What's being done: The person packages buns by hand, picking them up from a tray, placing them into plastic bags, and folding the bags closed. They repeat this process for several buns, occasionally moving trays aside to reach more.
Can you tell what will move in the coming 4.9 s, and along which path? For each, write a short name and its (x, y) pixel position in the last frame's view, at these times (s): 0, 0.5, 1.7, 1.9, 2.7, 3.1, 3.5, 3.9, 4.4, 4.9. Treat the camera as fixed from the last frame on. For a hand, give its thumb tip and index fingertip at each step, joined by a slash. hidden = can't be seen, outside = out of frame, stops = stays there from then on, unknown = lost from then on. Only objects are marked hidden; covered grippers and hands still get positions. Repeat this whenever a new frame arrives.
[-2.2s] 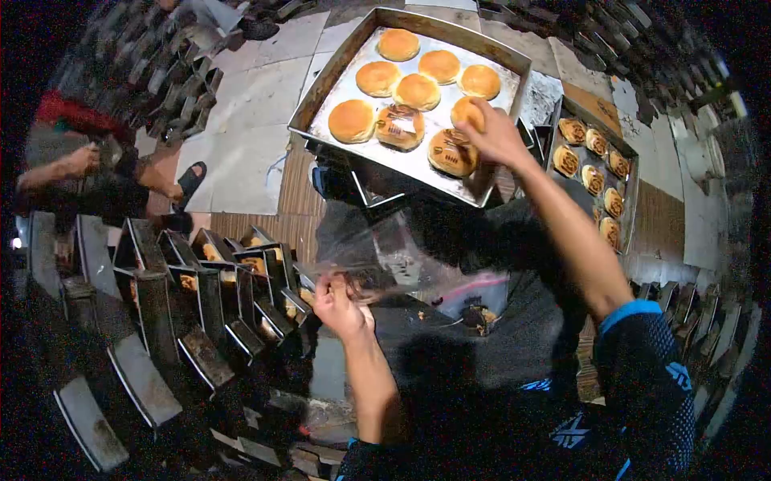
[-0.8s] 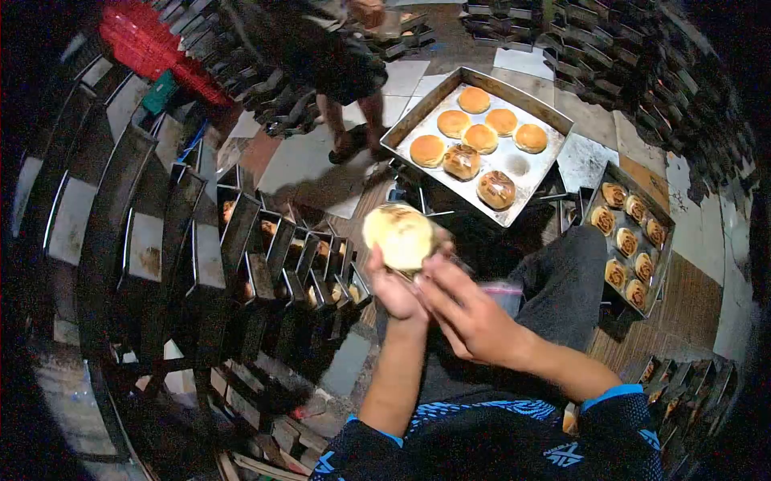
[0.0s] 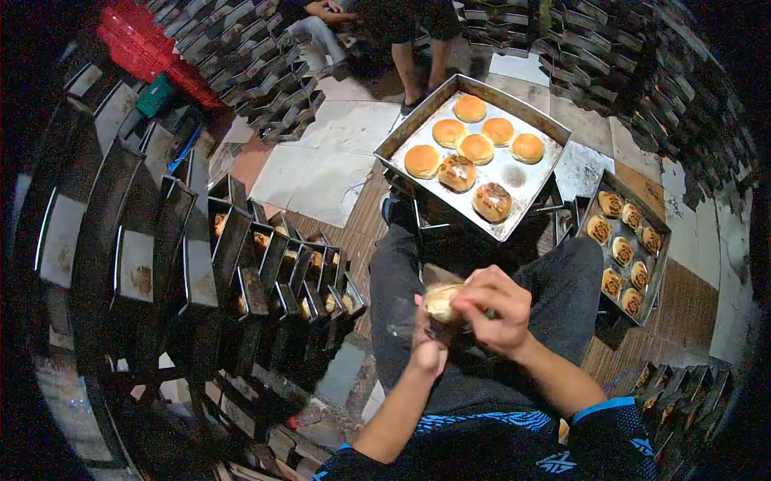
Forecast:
round golden bun: (443, 302) (393, 283) (450, 234) (515, 174) stops
round golden bun: (526, 148) (526, 148) (526, 148) (526, 148) (526, 148) (526, 148) (523, 146) (530, 148) (451, 256) (383, 261)
clear printed plastic bag: (436, 305) (393, 283) (450, 234) (515, 174) stops
clear printed plastic bag: hidden hidden hidden hidden (487, 311) (479, 275) (419, 275) (430, 263) (439, 255) (391, 272)
left hand: (417, 304)/(435, 282) (363, 293)/(360, 282) (374, 257)/(373, 252) (471, 294)/(468, 283) (483, 296)/(480, 290) (429, 256)/(433, 254) (367, 262)/(371, 259) (369, 246)/(375, 244) (407, 244)/(418, 228) (349, 272)/(382, 238)
right hand: (457, 304)/(459, 297) (420, 266)/(421, 261) (452, 216)/(459, 210) (532, 173)/(541, 168) (494, 301)/(495, 293) (505, 228)/(503, 229) (522, 133)/(531, 125) (534, 125)/(541, 136) (468, 285)/(468, 250) (452, 367)/(434, 355)

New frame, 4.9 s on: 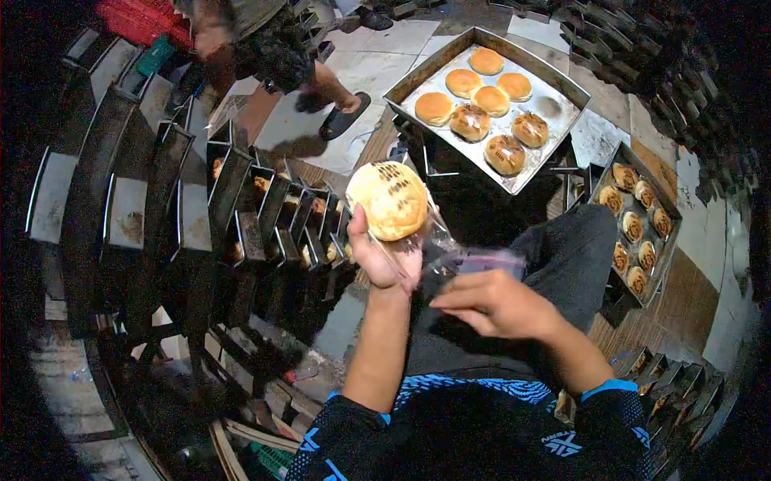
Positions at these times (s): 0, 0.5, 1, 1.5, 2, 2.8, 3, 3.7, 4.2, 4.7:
round golden bun: (388, 201) (402, 203) (413, 243) (400, 217) (395, 255) (553, 99) stops
round golden bun: (514, 87) (514, 87) (514, 87) (514, 87) (514, 87) (514, 87) (514, 87) (509, 84) (548, 88) (475, 219)
clear printed plastic bag: (395, 216) (404, 213) (417, 252) (404, 220) (397, 258) (553, 99) stops
clear printed plastic bag: hidden hidden hidden hidden hidden (491, 257) (497, 259) (427, 215) (428, 198) (437, 222)
left hand: (350, 209)/(387, 175) (368, 202)/(406, 184) (367, 258)/(362, 250) (362, 212)/(360, 209) (354, 259)/(360, 265) (484, 253)/(485, 249) (491, 248)/(487, 244) (376, 204)/(381, 205) (377, 192)/(384, 192) (382, 200)/(387, 198)
right hand: (456, 321)/(437, 305) (479, 240)/(483, 227) (458, 216)/(457, 201) (400, 177)/(404, 180) (427, 234)/(428, 221) (502, 246)/(503, 237) (509, 245)/(509, 239) (502, 81)/(512, 79) (550, 69)/(548, 76) (499, 226)/(497, 198)

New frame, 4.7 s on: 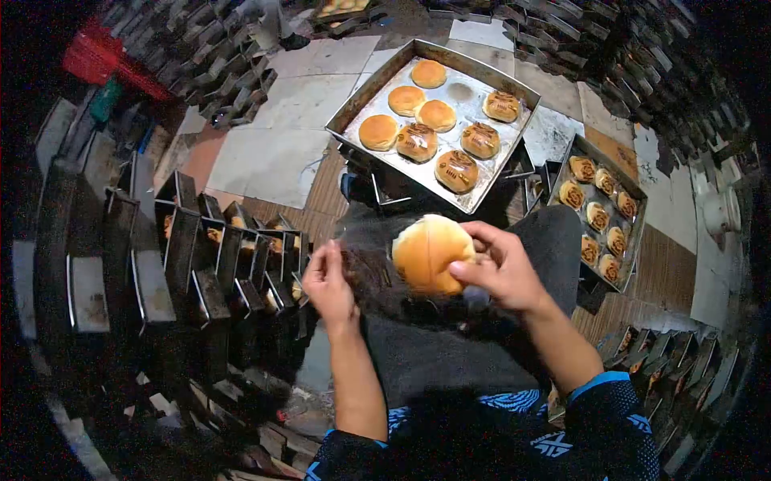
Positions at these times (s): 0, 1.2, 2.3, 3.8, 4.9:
round golden bun: (431, 255) (417, 285) (349, 237) (345, 233) (357, 274)
clear printed plastic bag: (392, 265) (391, 280) (363, 256) (347, 237) (360, 275)
left hand: (333, 247)/(339, 244) (332, 273)/(331, 268) (319, 244)/(351, 214) (313, 240)/(346, 217) (332, 280)/(326, 276)
right hand: (456, 265)/(451, 232) (444, 294)/(430, 268) (419, 352)/(415, 341) (439, 368)/(432, 362) (358, 258)/(360, 255)

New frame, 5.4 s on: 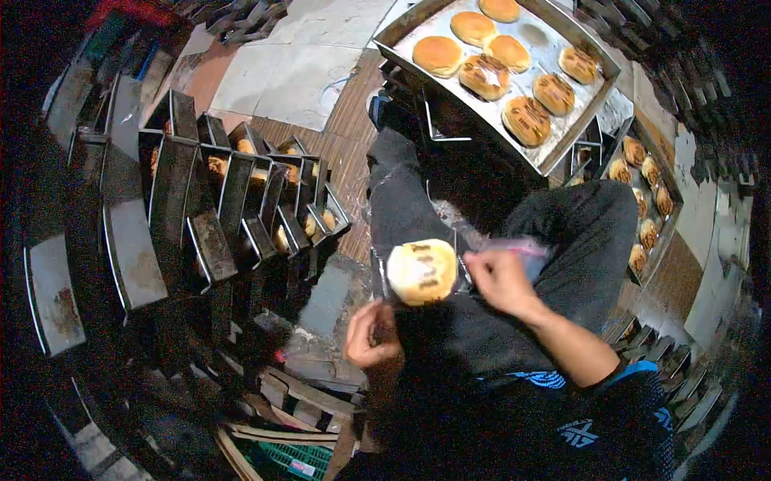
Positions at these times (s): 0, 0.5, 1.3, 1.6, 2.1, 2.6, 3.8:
round golden bun: (422, 271) (482, 121) (537, 35) stops
round golden bun: (436, 55) (436, 55) (436, 55) (436, 55) (425, 53) (511, 90) (472, 247)
clear printed plastic bag: (422, 271) (482, 121) (537, 35) stops
clear printed plastic bag: hidden hidden (525, 256) (527, 246) (441, 184) (426, 157) (469, 242)
left hand: (385, 307)/(378, 304) (384, 209)/(380, 202) (526, 248)/(515, 243) (513, 245)/(505, 232) (360, 190)/(360, 188) (368, 167)/(374, 167) (535, 370)/(465, 238)
right hand: (471, 251)/(476, 264) (498, 99)/(502, 104) (559, 230)/(562, 222) (567, 216)/(567, 211) (417, 54)/(424, 38) (524, 85)/(514, 70) (509, 369)/(507, 353)

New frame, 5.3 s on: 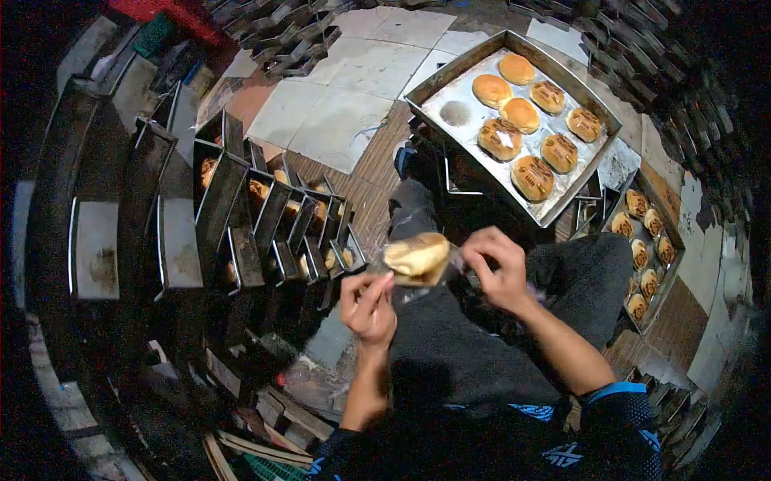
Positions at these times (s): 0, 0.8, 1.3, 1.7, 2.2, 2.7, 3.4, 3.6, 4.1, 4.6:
round golden bun: (416, 257) (418, 298) (470, 127) (465, 105) stops
round golden bun: (519, 114) (519, 114) (519, 114) (519, 114) (519, 114) (516, 115) (514, 244) (521, 268) (484, 315) (484, 257)
clear printed plastic bag: (416, 261) (416, 300) (470, 128) (465, 105) stops
clear printed plastic bag: hidden hidden hidden (507, 301) (492, 242) (465, 256) (483, 240) (484, 224) (457, 281) (475, 240)
left hand: (388, 283)/(388, 277) (380, 316)/(379, 315) (477, 259)/(468, 248) (510, 292)/(504, 291) (464, 234)/(464, 240) (396, 239)/(400, 237) (444, 227)/(442, 224) (445, 248)/(475, 211) (483, 417)/(499, 254) (453, 265)/(483, 236)
right hand: (467, 259)/(467, 252) (463, 284)/(468, 283) (486, 117)/(492, 126) (521, 301)/(520, 290) (569, 250)/(568, 242) (515, 93)/(525, 101) (545, 247)/(534, 228) (542, 314)/(548, 281) (516, 377)/(505, 370) (492, 371)/(494, 356)

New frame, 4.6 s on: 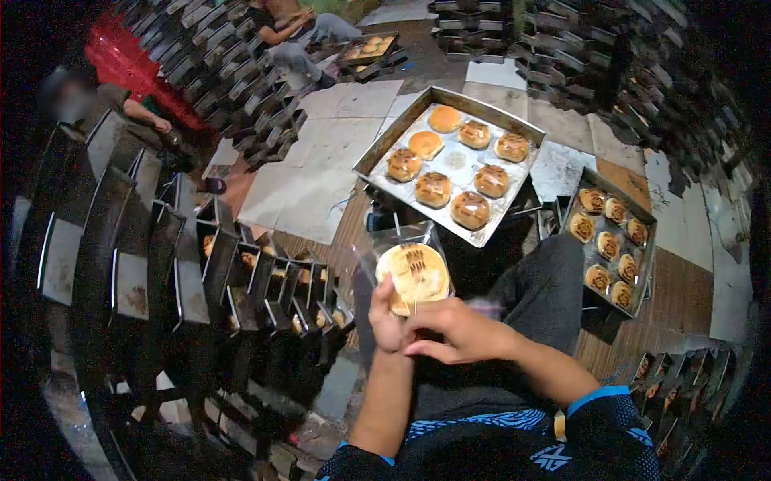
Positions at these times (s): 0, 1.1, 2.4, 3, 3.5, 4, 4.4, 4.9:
round golden bun: (412, 277) (372, 293) (451, 182) (456, 155) stops
round golden bun: (425, 144) (425, 144) (425, 144) (425, 144) (425, 144) (427, 145) (415, 256) (356, 275)
clear printed plastic bag: (407, 267) (376, 295) (452, 182) (456, 155) stops
clear printed plastic bag: hidden hidden hidden (464, 308) (378, 256) (414, 288) (407, 265) (368, 287)
left hand: (369, 278)/(395, 257) (348, 302)/(342, 296) (384, 281)/(381, 280) (459, 295)/(454, 291) (345, 268)/(347, 271) (331, 312)/(342, 305) (390, 261)/(383, 251) (318, 281)/(354, 258)
right hand: (415, 354)/(414, 341) (396, 277)/(396, 272) (451, 165)/(455, 172) (478, 290)/(476, 286) (415, 192)/(420, 193) (419, 145)/(424, 136) (419, 266)/(420, 238) (409, 359)/(393, 341)

